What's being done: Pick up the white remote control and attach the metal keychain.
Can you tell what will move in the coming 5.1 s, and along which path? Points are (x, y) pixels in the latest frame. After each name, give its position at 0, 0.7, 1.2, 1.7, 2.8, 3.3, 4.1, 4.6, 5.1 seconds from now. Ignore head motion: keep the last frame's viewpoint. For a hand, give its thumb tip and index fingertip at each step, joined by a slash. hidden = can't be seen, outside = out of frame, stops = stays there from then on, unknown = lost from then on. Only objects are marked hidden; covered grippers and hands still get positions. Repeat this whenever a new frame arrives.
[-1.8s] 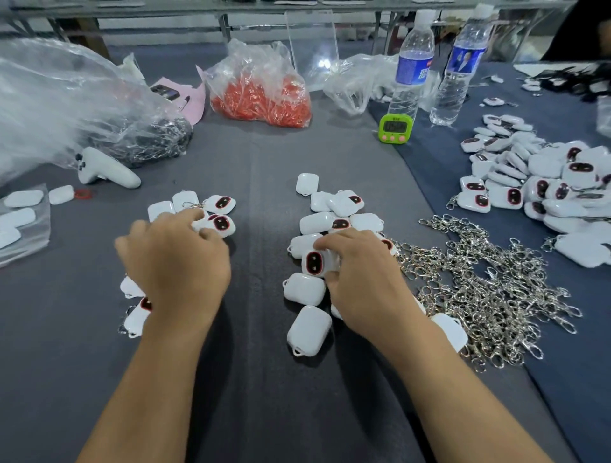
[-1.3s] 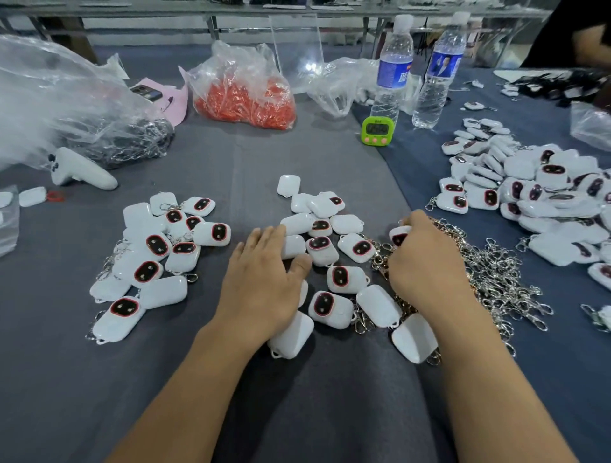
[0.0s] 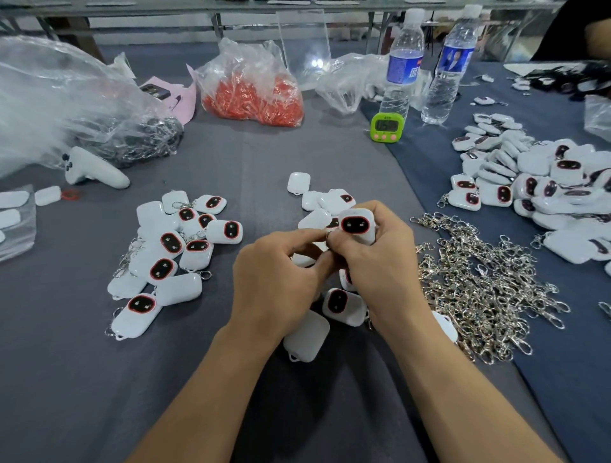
white remote control fob: (356, 225) (355, 225) (377, 223) (366, 234) (374, 233) (369, 237) (293, 289) (338, 235) (331, 249)
metal keychain clasp: (329, 244) (324, 237) (307, 232) (324, 240) (333, 250) (328, 254) (271, 242) (302, 264) (307, 267)
left hand: (339, 249)/(335, 223) (322, 252)/(323, 244) (307, 233)/(307, 229) (321, 242)/(325, 238) (329, 250)/(333, 239) (323, 259)/(333, 255) (272, 249)/(271, 251) (307, 272)/(308, 265) (315, 273)/(317, 263)
right hand: (332, 237)/(339, 228) (329, 229)/(327, 215) (352, 240)/(344, 226) (330, 240)/(327, 234) (336, 246)/(333, 240) (330, 256)/(329, 254) (287, 302)/(284, 302) (330, 239)/(329, 223) (327, 246)/(319, 237)

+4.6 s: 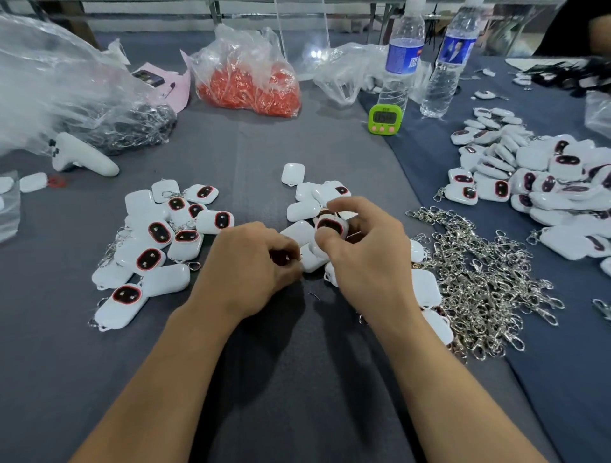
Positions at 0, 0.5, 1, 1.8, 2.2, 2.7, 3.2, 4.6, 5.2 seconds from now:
white remote control fob: (330, 226) (324, 241) (326, 237) (337, 232) (341, 231) (341, 236) (330, 230) (343, 227) (337, 226)
metal keychain clasp: (294, 257) (299, 259) (300, 250) (308, 229) (313, 226) (316, 246) (303, 226) (317, 237) (311, 229)
left hand: (299, 265)/(299, 257) (306, 266)/(309, 256) (300, 254)/(295, 260) (310, 237)/(318, 219) (317, 232)/(318, 214) (320, 249)/(321, 234) (309, 238)/(317, 237) (320, 237)/(329, 238) (316, 230)/(322, 220)
right hand: (323, 231)/(322, 214) (319, 238)/(311, 229) (320, 232)/(317, 224) (338, 227)/(327, 226) (340, 225)/(331, 226) (339, 227)/(333, 223) (332, 223)/(321, 219) (344, 221)/(332, 213) (342, 217)/(332, 214)

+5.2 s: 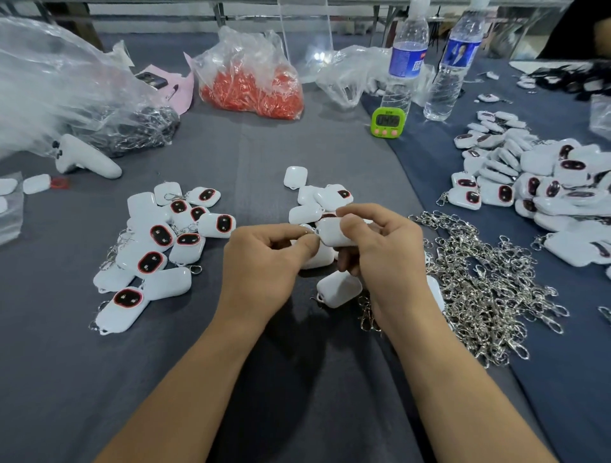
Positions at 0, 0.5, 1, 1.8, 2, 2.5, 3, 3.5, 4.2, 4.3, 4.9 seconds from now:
white remote control fob: (339, 231) (186, 209) (182, 197) stops
white remote control fob: (320, 256) (311, 257) (349, 221) (367, 255) (372, 253) (384, 236) (364, 233) (365, 236) (364, 235) (358, 239) (358, 243)
metal keychain clasp: hidden hidden hidden hidden hidden (337, 243) (333, 245) (327, 237) (326, 242) (324, 242) (328, 253)
left hand: (318, 234)/(324, 225) (174, 223)/(185, 241) (238, 234)/(242, 212) (381, 286)/(371, 225) (362, 274)/(357, 244) (329, 258)/(336, 244) (330, 248)/(332, 240) (318, 235)/(327, 228) (318, 233)/(325, 230) (318, 234)/(325, 229) (321, 253)/(329, 250)
right hand: (344, 222)/(334, 219) (313, 267)/(299, 240) (366, 221)/(351, 230) (366, 259)/(358, 255) (358, 260)/(360, 262) (368, 248)/(364, 239) (337, 250)/(341, 231) (328, 248)/(333, 239) (332, 240)/(326, 227) (328, 243)/(322, 233) (326, 250)/(320, 243)

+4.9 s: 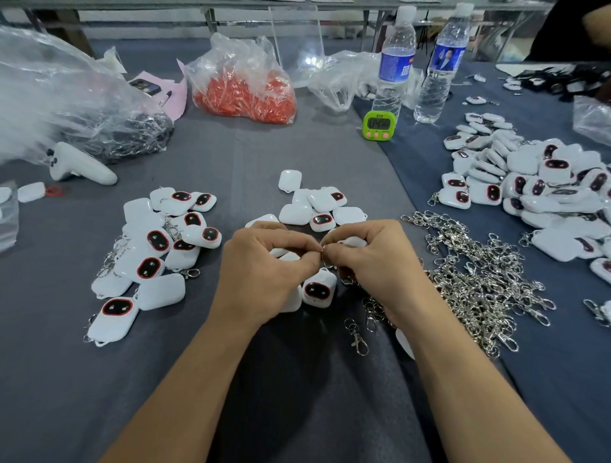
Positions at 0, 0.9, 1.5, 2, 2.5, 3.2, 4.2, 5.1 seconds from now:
white remote control fob: (351, 243) (270, 294) (341, 240) (327, 244) (326, 251) (334, 248) (336, 236) (333, 230)
metal keychain clasp: (323, 254) (232, 216) (299, 261) (301, 259) (305, 262) (315, 250) (315, 262) (319, 264)
left hand: (317, 254)/(324, 250) (234, 217)/(236, 226) (308, 265)/(305, 261) (307, 262)/(307, 262) (307, 264)/(303, 264) (313, 250)/(316, 244) (317, 242)/(322, 242) (318, 243)/(327, 248)
right hand: (322, 251)/(315, 245) (281, 294)/(246, 286) (331, 237)/(321, 223) (321, 244)/(311, 227) (321, 250)/(310, 247) (327, 253)/(316, 245) (329, 242)/(317, 227) (329, 224)/(323, 218)

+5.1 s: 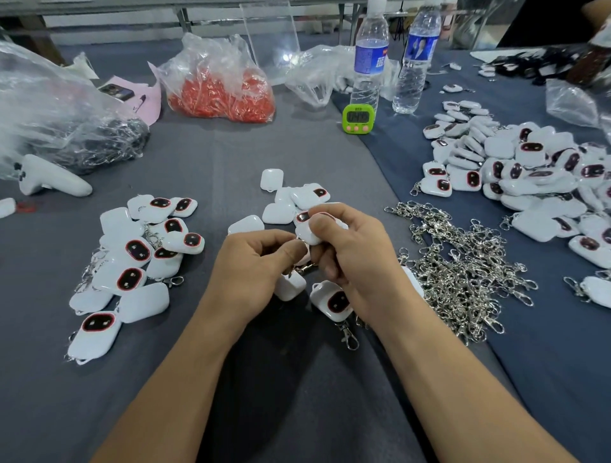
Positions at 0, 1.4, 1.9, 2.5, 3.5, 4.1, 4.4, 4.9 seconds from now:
white remote control fob: (316, 227) (314, 225) (314, 228) (308, 229) (312, 224) (306, 221) (309, 218) (278, 228)
metal keychain clasp: (304, 263) (295, 259) hidden hidden (288, 235) hidden hidden hidden
left hand: (301, 241)/(311, 245) (302, 233)/(308, 251) (286, 252)/(283, 267) (287, 259)/(281, 273) (294, 236)/(300, 231) (266, 227)/(272, 234) (269, 232)/(272, 228) (266, 236)/(267, 217)
right hand: (311, 222)/(305, 216) (312, 217)/(302, 211) (307, 228)/(300, 211) (295, 236)/(291, 218) (313, 223)/(304, 207) (302, 226)/(294, 217) (321, 215)/(309, 219) (312, 223)/(306, 209)

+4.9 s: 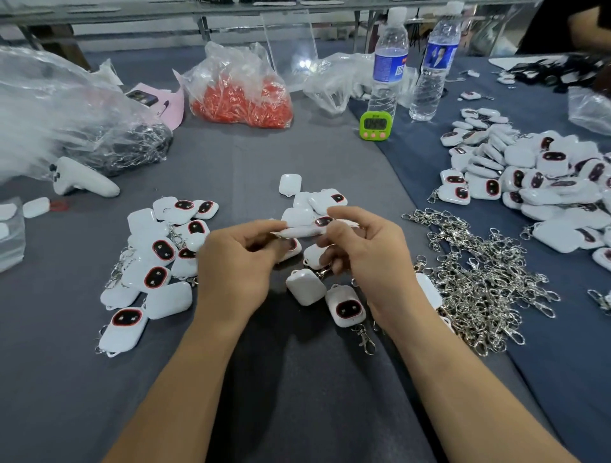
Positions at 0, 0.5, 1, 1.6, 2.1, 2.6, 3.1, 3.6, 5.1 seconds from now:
white remote control fob: (300, 232) (205, 234) (184, 254) stops
white remote control fob: (316, 256) (319, 253) (353, 224) (363, 237) (359, 256) (360, 244) (353, 243) (355, 237) (352, 244)
metal keychain clasp: hidden hidden (338, 269) (338, 269) (334, 271) (333, 269) (318, 251) (316, 243) (319, 248)
left hand: (286, 239)/(288, 222) (178, 246)/(188, 225) (333, 264)/(328, 256) (300, 245)/(281, 215) (254, 239)/(244, 213) (300, 240)/(304, 221) (314, 248)/(323, 245) (313, 243)/(318, 239) (313, 249)/(319, 244)
right hand: (331, 228)/(325, 214) (328, 252)/(311, 251) (358, 224)/(354, 220) (353, 242)/(338, 236) (341, 273)/(332, 266) (341, 252)/(335, 256) (327, 249)/(318, 243) (325, 244)/(318, 235) (326, 246)/(321, 244)

